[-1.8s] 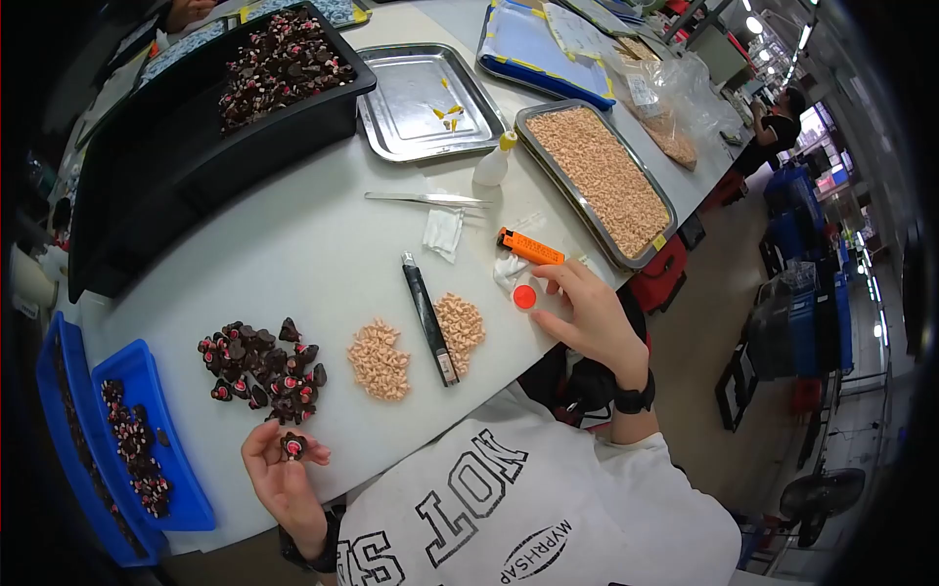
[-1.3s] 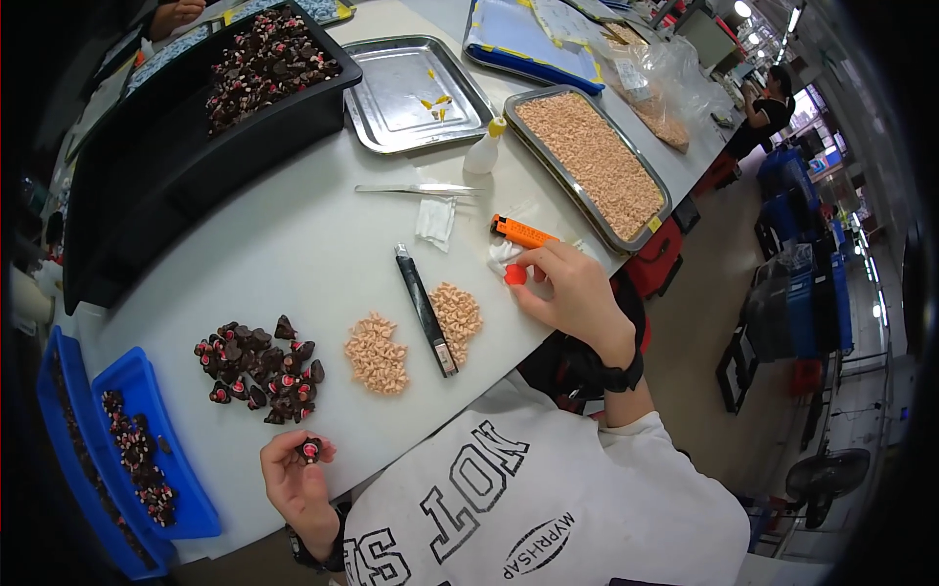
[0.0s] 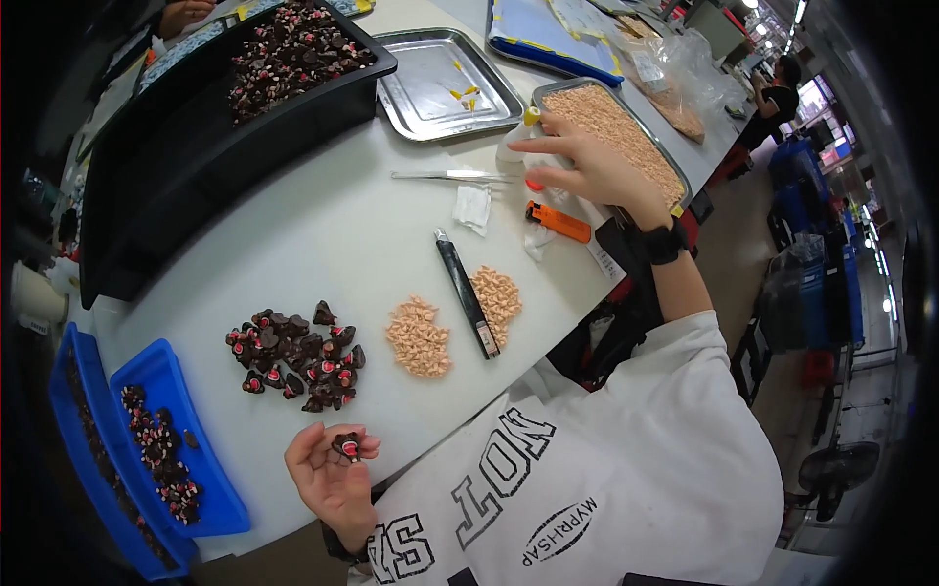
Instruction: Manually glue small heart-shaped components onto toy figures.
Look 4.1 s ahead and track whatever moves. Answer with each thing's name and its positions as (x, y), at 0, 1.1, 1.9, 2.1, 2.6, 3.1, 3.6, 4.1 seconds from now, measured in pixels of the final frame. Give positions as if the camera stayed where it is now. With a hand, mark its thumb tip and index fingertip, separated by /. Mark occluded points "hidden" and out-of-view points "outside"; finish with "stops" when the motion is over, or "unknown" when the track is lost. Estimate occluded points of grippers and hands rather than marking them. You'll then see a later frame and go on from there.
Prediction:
red bottle cap: (534, 183) (513, 191) stops
glue bottle with yellow tip: (516, 141) (484, 430) (465, 412) (465, 410) (471, 412) (471, 410) (480, 406) (475, 420)
small brown and red toy figure: (348, 445) (378, 443) (387, 448) (389, 447) (385, 445) (383, 444) (374, 441) hidden
left hand: (356, 467)/(314, 425) (385, 468)/(360, 424) (381, 475)/(372, 425) (381, 473)/(375, 425) (379, 473)/(371, 424) (377, 470)/(366, 424) (370, 463)/(354, 420) unknown
right hand: (535, 172)/(520, 140) (520, 493)/(424, 442) (488, 448)/(420, 425) (487, 443)/(420, 424) (490, 447)/(428, 428) (491, 444)/(433, 429) (504, 437)/(440, 422) (458, 466)/(426, 425)

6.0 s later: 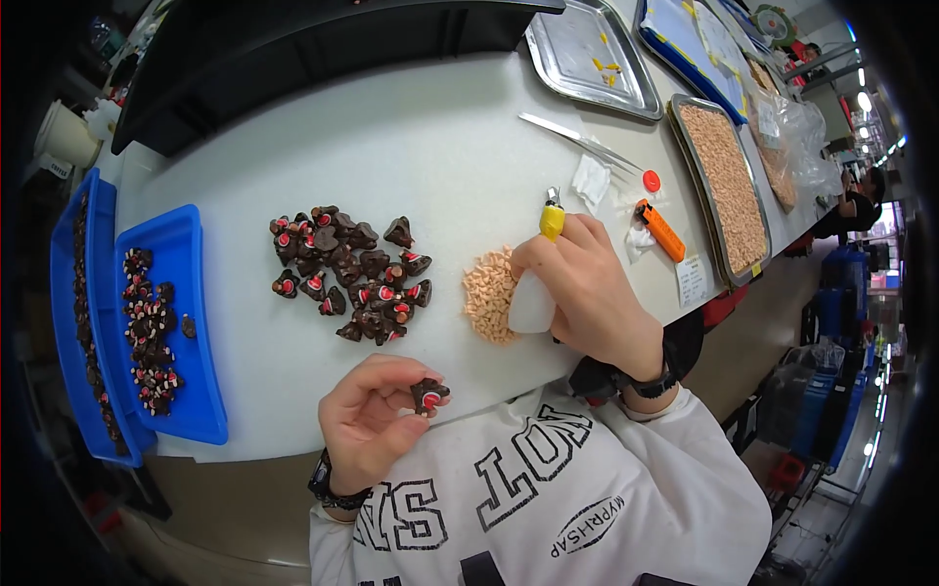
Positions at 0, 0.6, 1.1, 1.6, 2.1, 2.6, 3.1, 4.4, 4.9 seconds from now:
glue bottle with yellow tip: (536, 286) (544, 401) (519, 402) (568, 384) (641, 309) (535, 392) (525, 377) (567, 380) (528, 393)
small brown and red toy figure: (428, 396) (438, 412) (440, 422) (444, 421) (437, 422) (468, 422) (474, 416) (457, 417) (439, 395)
tiny beige component: hidden (467, 421) (451, 408) (457, 414) (448, 414) hidden hidden hidden (428, 393)
left hand: (419, 419)/(412, 366) (416, 428)/(426, 384) (417, 436)/(431, 395) (433, 449)/(439, 392) (431, 449)/(434, 396) (460, 448)/(469, 367) (467, 441)/(462, 342) (458, 446)/(451, 364) (447, 421)/(433, 371)
right hand: (552, 283)/(524, 267) (491, 434)/(501, 427) (483, 437)/(482, 420) (523, 401)/(518, 392) (610, 302)/(632, 292) (500, 403)/(513, 398) (480, 391)/(491, 380) (491, 383)/(505, 396) (474, 387)/(489, 400)

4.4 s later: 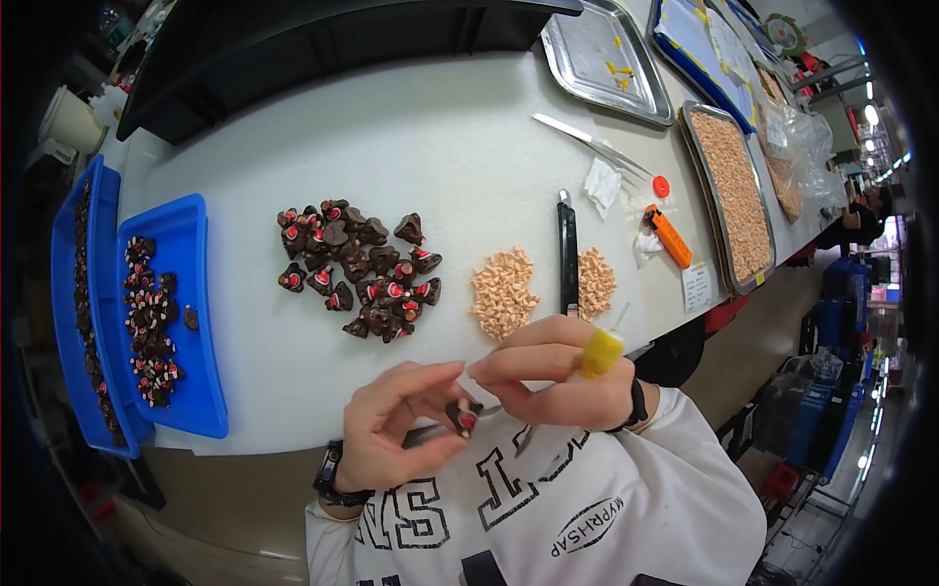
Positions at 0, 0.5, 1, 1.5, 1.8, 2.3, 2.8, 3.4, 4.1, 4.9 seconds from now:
glue bottle with yellow tip: (575, 384) (536, 396) (521, 410) (542, 394) (573, 413) (548, 403) (542, 424) (544, 425) (553, 420) (559, 422)
small brown and red toy figure: (464, 418) (447, 395) (426, 398) (418, 383) (430, 407) hidden hidden hidden hidden hidden
pile of brown toy figures: (359, 270) (359, 270) (359, 270) (359, 270) (359, 270) (359, 270) (374, 264) (378, 300) (392, 294) (325, 319)
tiny beige component: hidden (435, 392) (414, 388) (407, 382) hidden hidden hidden hidden hidden hidden
tiny beige component: (468, 369) (455, 382) (429, 385) (427, 372) hidden hidden hidden hidden hidden hidden
left hand: (463, 446)/(459, 365) (453, 421)/(442, 371) (441, 415)/(418, 356) (436, 407)/(403, 348) (435, 423)/(427, 391) (204, 394)/(140, 318) (377, 349)/(376, 198) (371, 390)/(349, 254) (425, 347)/(444, 288) (380, 376)/(376, 343)
right hand: (499, 385)/(514, 398) (481, 388)/(497, 401) (483, 420)/(476, 403) (477, 390)/(507, 401) (495, 408)/(536, 403) (492, 409)/(499, 417) (492, 429)/(499, 420) (486, 438)/(501, 421) (497, 441)/(506, 425) (499, 439)/(512, 419)

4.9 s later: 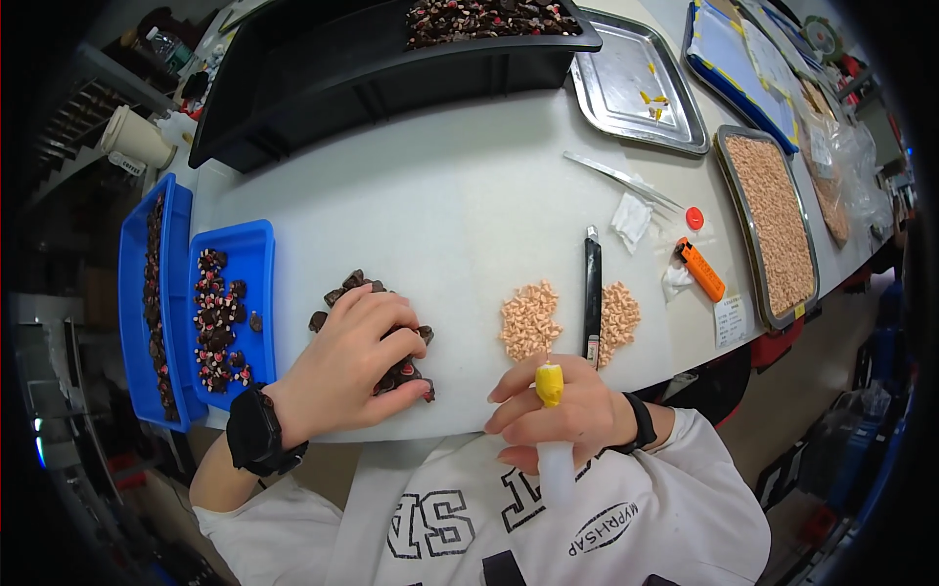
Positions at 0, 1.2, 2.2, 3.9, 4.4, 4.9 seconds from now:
glue bottle with yellow tip: (555, 441) (553, 441) (532, 436) (571, 424) stops
left hand: (413, 386)/(411, 357) (438, 406)/(437, 382) (470, 447)/(484, 401) (459, 439)/(469, 391) (459, 441)/(467, 392) (458, 444)/(450, 394)
right hand: (501, 449)/(510, 432) (500, 450)/(511, 436) (506, 434)/(494, 431) (605, 468)/(519, 409) (588, 454)/(517, 414) (587, 455)/(520, 421)

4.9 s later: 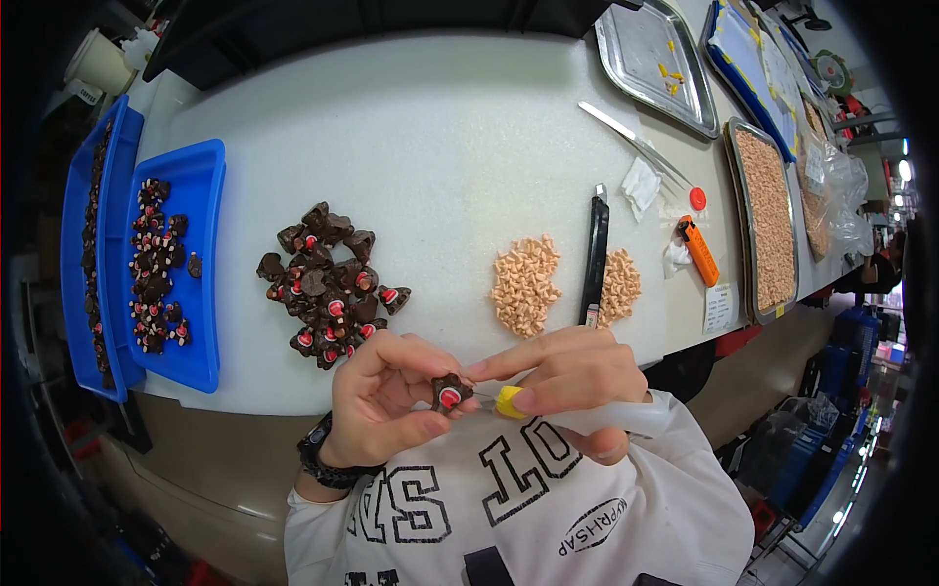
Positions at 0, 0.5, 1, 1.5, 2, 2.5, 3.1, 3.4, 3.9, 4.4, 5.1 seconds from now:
glue bottle with yellow tip: (590, 413) (623, 426) (599, 316) (596, 314) (577, 386) (561, 387) (581, 401) (553, 401) (574, 387) (671, 334) (668, 332)
small brown and red toy figure: (450, 393) (447, 397) (463, 405) (474, 406) (491, 412) (490, 434) (466, 390) (456, 379) (440, 373) (450, 375) (458, 381)
tiny beige component: hidden hidden hidden (552, 297) (497, 372) (485, 357) (488, 355) (467, 366) (449, 362) (445, 364) (456, 369)
left hand: (442, 427)/(433, 365) (436, 424)/(437, 367) (451, 433)/(457, 375) (462, 435)/(473, 380) (480, 443)/(497, 339) (469, 458)/(485, 338) (468, 433)/(459, 348) (463, 408)/(441, 365) (451, 392)/(434, 343) (454, 399)/(441, 333) (461, 404)/(459, 357)
right hand: (613, 448)/(526, 404) (560, 441)/(575, 419) (576, 311)/(578, 292) (568, 300)/(579, 284) (517, 377)/(541, 383) (506, 365)/(521, 372) (505, 374)/(530, 389) (501, 384)/(514, 385) (538, 379)/(554, 384) (637, 317)/(657, 305) (643, 318)/(663, 306)

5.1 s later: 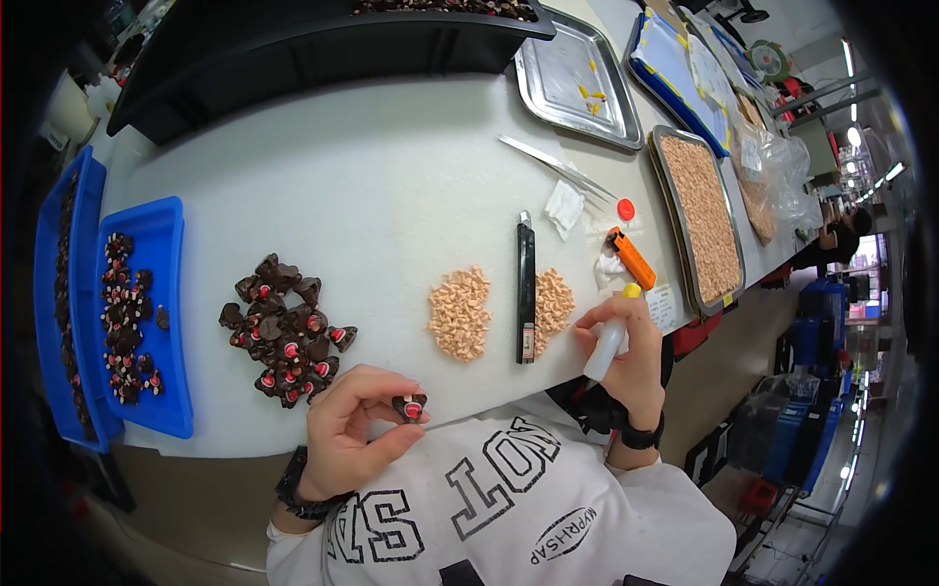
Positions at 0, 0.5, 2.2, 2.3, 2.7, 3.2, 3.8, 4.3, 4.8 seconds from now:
glue bottle with yellow tip: (610, 338) (497, 416) (575, 422) (574, 428) (555, 439) (568, 435) (528, 437) (529, 426) (529, 423)
small brown and red toy figure: (411, 407) (410, 411) (299, 496) (299, 496) hidden hidden hidden hidden hidden
small brown and red toy figure: hidden hidden hidden hidden (280, 389) (325, 397) (391, 404) (412, 412) (411, 410)
tiny beige component: (574, 327) (418, 399) hidden hidden hidden hidden hidden hidden hidden
left hand: (417, 429)/(409, 386) (413, 433)/(407, 384) (312, 494)/(282, 473) (247, 476)/(209, 451) (273, 407)/(266, 383) (296, 437)/(289, 409) (395, 424)/(378, 404) (407, 437)/(393, 402) (410, 436)/(396, 397)
right hand: (585, 329)/(601, 316) (444, 413)/(480, 421) (520, 473)/(530, 393) (527, 477)/(529, 397) (523, 484)/(505, 404) (553, 489)/(506, 386) (555, 493)/(445, 413) (548, 461)/(446, 409) (537, 445)/(448, 407)

